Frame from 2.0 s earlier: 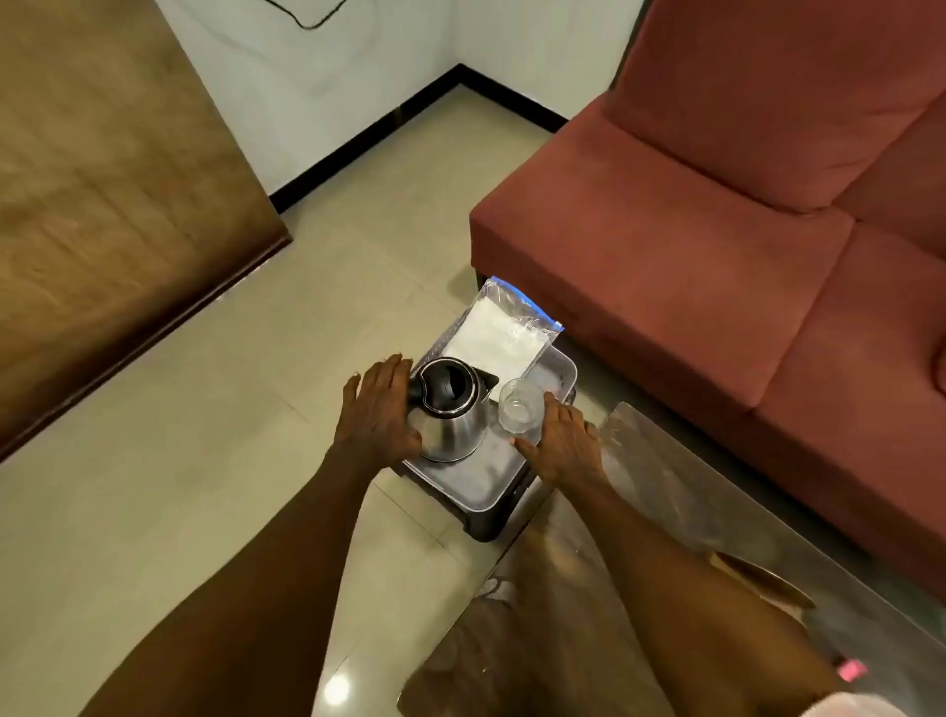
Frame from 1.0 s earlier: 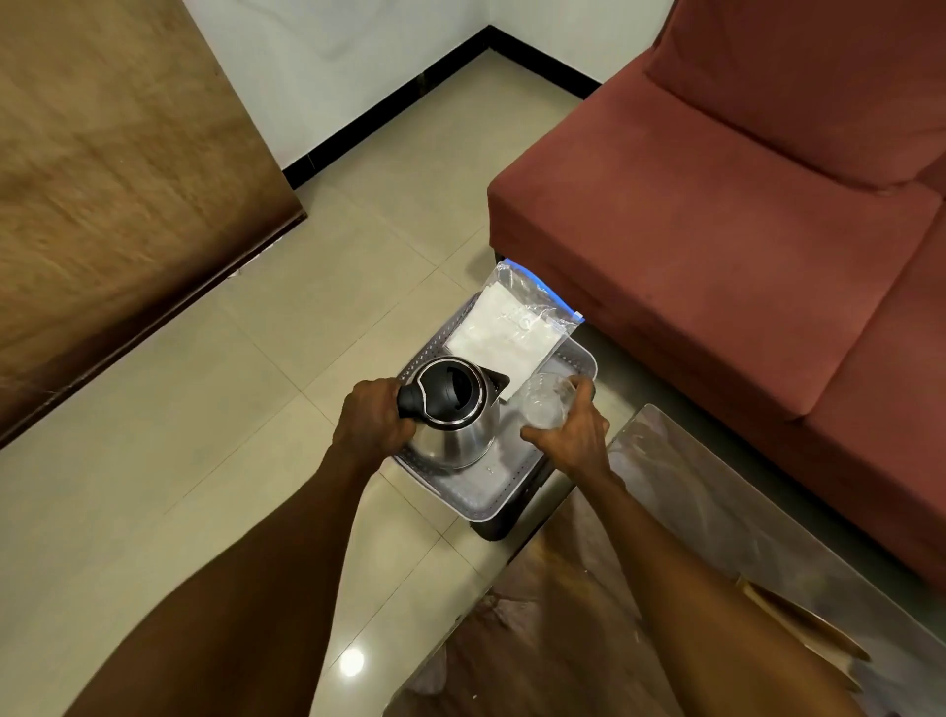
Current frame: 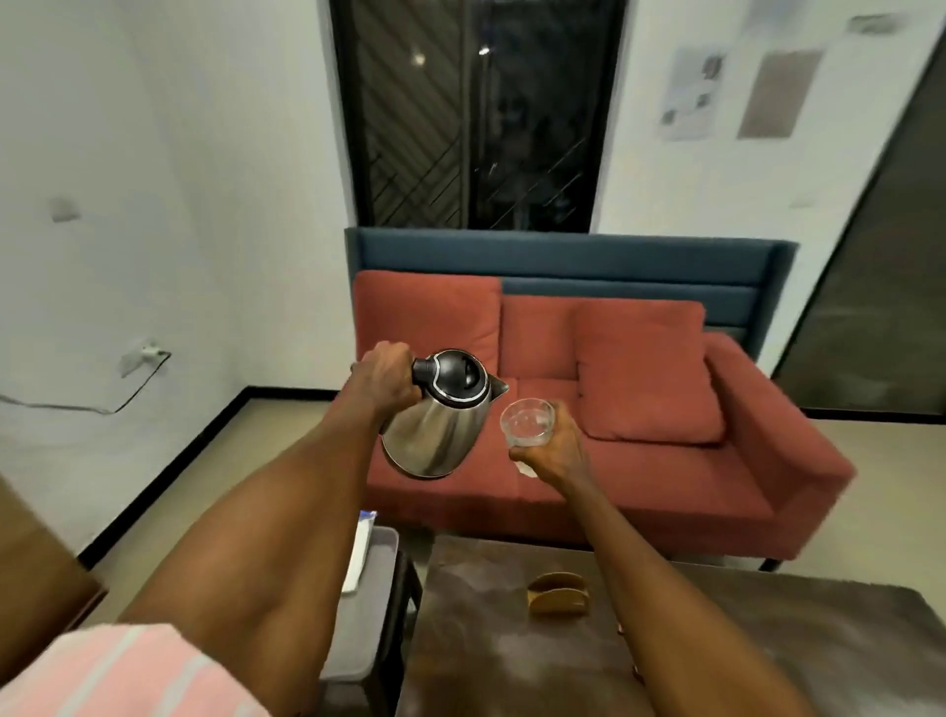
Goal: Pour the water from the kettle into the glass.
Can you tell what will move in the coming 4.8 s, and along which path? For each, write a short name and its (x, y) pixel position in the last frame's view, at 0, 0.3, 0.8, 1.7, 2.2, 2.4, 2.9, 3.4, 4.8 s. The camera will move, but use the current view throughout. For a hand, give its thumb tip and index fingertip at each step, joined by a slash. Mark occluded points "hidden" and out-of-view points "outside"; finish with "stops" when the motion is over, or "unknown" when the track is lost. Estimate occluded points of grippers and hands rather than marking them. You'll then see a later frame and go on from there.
steel electric kettle: (440, 414) (522, 386) (614, 395) (594, 360) (592, 354) (595, 355) (609, 351) (618, 349) (625, 348)
clear drinking glass: (528, 432) (619, 421) (714, 457) (656, 449) (660, 446) (662, 447) (673, 447) (683, 450) (699, 469)
left hand: (411, 386)/(406, 381) (509, 340)/(501, 322) (619, 357)/(614, 334) (605, 319)/(606, 312) (608, 305)/(607, 300) (613, 307)/(611, 301) (625, 305)/(622, 303) (638, 299)/(632, 300) (645, 300)/(642, 298)
right hand: (506, 458)/(540, 412) (591, 443)/(630, 392) (692, 482)/(721, 429) (635, 471)/(658, 418) (636, 466)/(662, 412) (640, 469)/(665, 415) (649, 467)/(677, 414) (659, 465)/(685, 414) (676, 481)/(698, 435)

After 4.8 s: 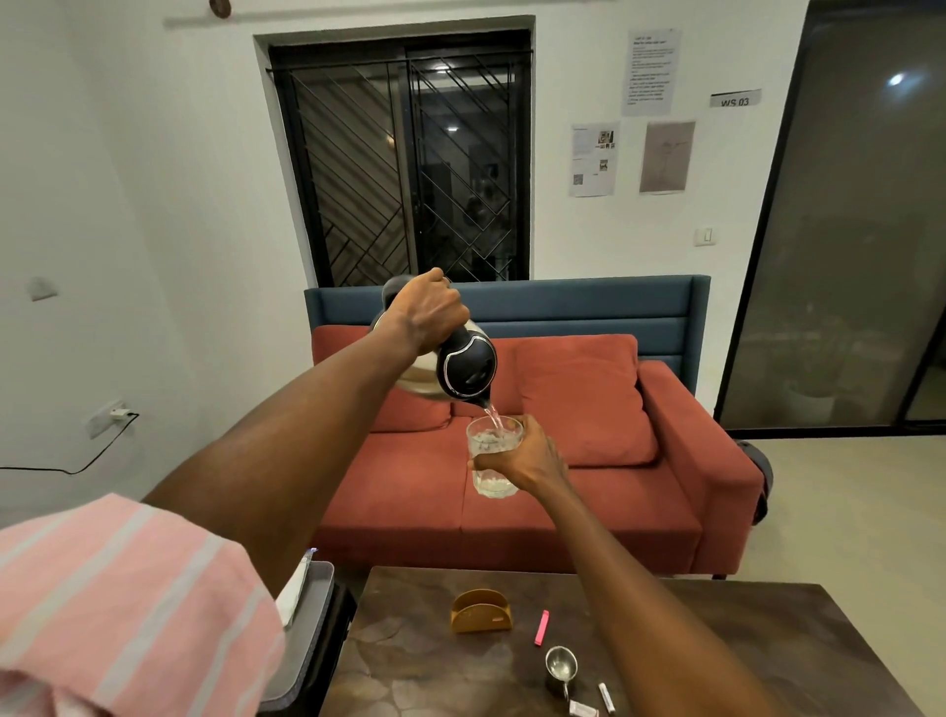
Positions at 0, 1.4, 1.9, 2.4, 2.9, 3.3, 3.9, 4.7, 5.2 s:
steel electric kettle: (438, 362) (425, 387) (383, 457) (267, 559) (236, 600) (235, 632) (245, 650) (235, 649) (243, 644)
clear drinking glass: (495, 454) (503, 438) (462, 469) (335, 536) (284, 567) (275, 592) (288, 605) (304, 603) (303, 599)
left hand: (440, 324)/(440, 323) (419, 352)/(416, 341) (363, 432)/(351, 422) (220, 545)/(221, 542) (189, 599)/(186, 597) (186, 640)/(186, 631) (190, 661)/(193, 653) (181, 650)/(188, 641) (215, 629)/(210, 606)
right hand: (468, 462)/(505, 429) (477, 448)/(517, 414) (441, 484)/(470, 439) (316, 558)/(345, 507) (267, 594)/(296, 548) (258, 620)/(286, 572) (271, 631)/(299, 587) (289, 628)/(314, 585) (284, 626)/(314, 581)

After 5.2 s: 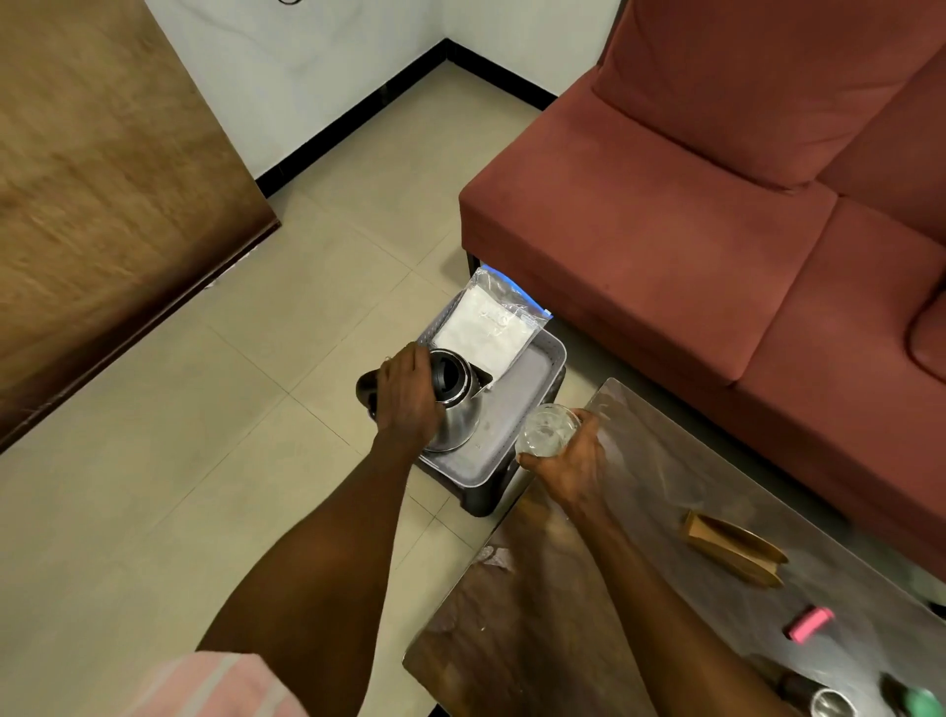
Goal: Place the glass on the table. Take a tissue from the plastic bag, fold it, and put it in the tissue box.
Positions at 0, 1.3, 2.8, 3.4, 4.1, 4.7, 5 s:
clear drinking glass: (547, 435) outside outside outside stops
left hand: (428, 401)/(427, 362) outside outside outside outside/(944, 603) (577, 380)/(556, 360) (529, 361)/(511, 344)
right hand: (514, 458)/(568, 413) outside outside outside outside (605, 392)/(604, 381) (536, 356)/(529, 350)

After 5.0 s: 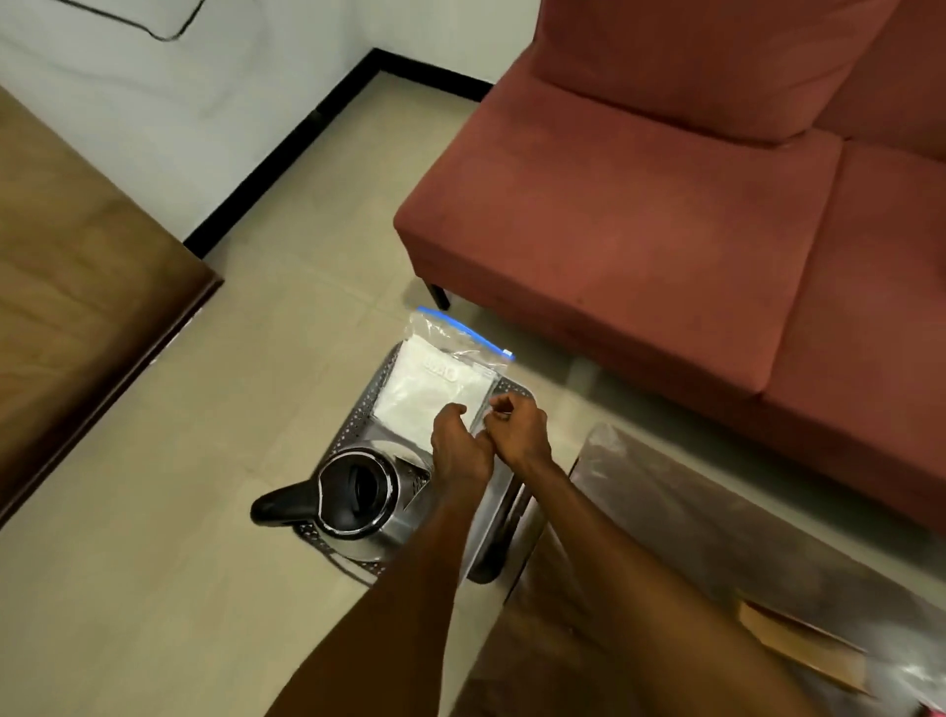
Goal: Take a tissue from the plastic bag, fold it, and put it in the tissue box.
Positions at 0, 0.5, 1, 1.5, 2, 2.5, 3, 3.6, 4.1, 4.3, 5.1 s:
clear zip bag of tissues with blue seal: (438, 380) (447, 372) (674, 393) hidden hidden hidden hidden hidden hidden hidden hidden
left hand: (486, 430)/(462, 408) (479, 418)/(460, 400) (672, 353)/(630, 284) unknown
right hand: (496, 418)/(486, 412) (480, 400)/(479, 392) (757, 463)/(734, 427) unknown

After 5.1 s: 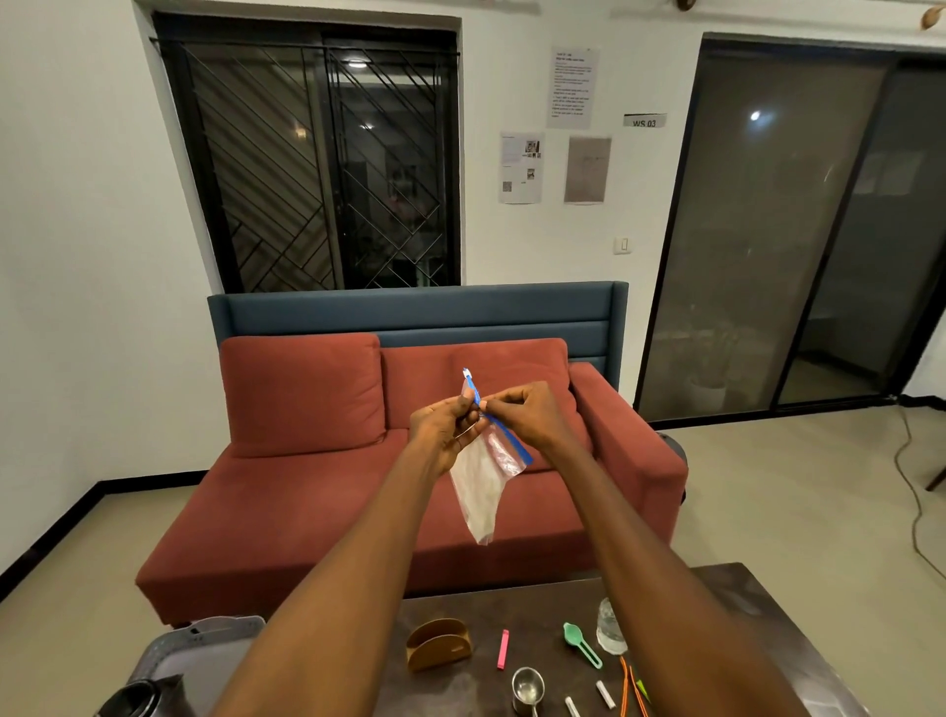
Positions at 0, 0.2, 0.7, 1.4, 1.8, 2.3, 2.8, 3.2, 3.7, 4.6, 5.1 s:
clear zip bag of tissues with blue seal: (486, 466) (484, 470) (483, 473) (485, 484) (478, 480) (470, 471) (488, 466) (497, 460) (493, 471) (515, 494) (481, 527)
single white tissue: hidden hidden hidden hidden hidden hidden hidden hidden hidden (501, 435) (513, 417)
left hand: (475, 394)/(477, 403) (476, 406)/(478, 411) (480, 416)/(479, 420) (459, 429)/(463, 432) (466, 431)/(469, 423) (457, 429)/(464, 421) (456, 438)/(483, 430) (491, 450)/(483, 432) (481, 456)/(485, 416) (497, 453)/(492, 432) (483, 477)/(478, 468)
right hand: (490, 408)/(480, 409) (490, 412)/(482, 416) (484, 423)/(488, 429) (517, 439)/(507, 431) (507, 460)/(497, 448) (505, 464)/(502, 453) (515, 451)/(512, 438) (508, 448)/(491, 428) (518, 447)/(516, 443) (509, 436)/(512, 443) (537, 388)/(539, 406)

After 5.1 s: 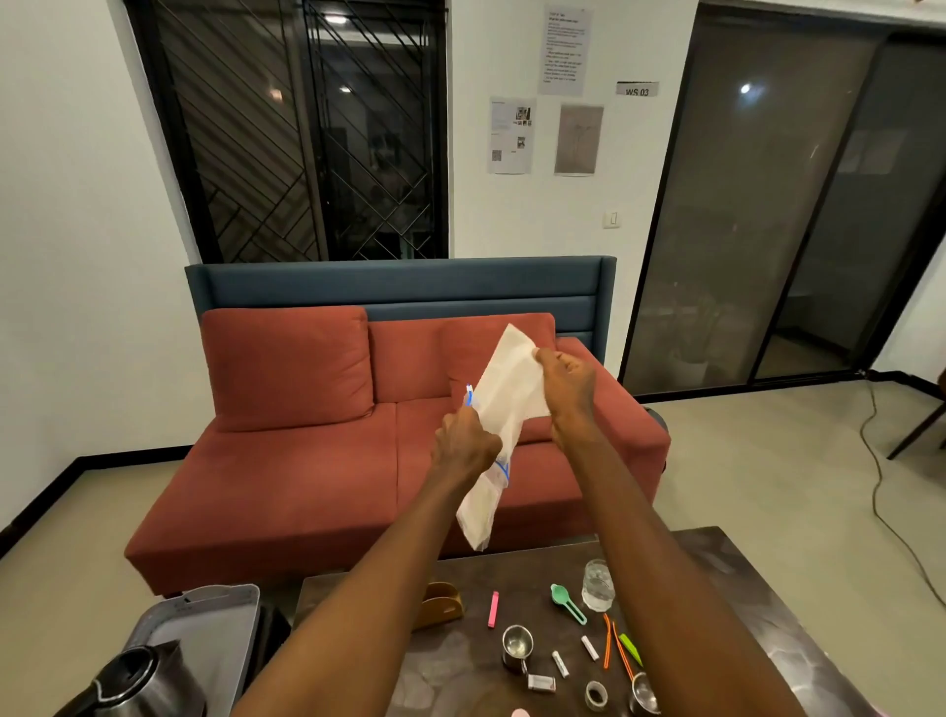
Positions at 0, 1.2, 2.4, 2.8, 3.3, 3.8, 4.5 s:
clear zip bag of tissues with blue seal: (480, 491) (397, 487) outside outside outside outside hidden
single white tissue: (511, 384) (473, 556) outside outside (406, 683) (436, 497) (459, 381)
left hand: (481, 443)/(475, 435) (377, 431)/(384, 423) outside outside (358, 670)/(346, 684) (427, 472)/(433, 480) (442, 360)/(433, 352)
right hand: (535, 355)/(538, 373) (429, 486)/(427, 487) (395, 710)/(397, 698) (387, 715)/(397, 710) (393, 626)/(400, 624) (424, 442)/(425, 434) (486, 350)/(486, 338)

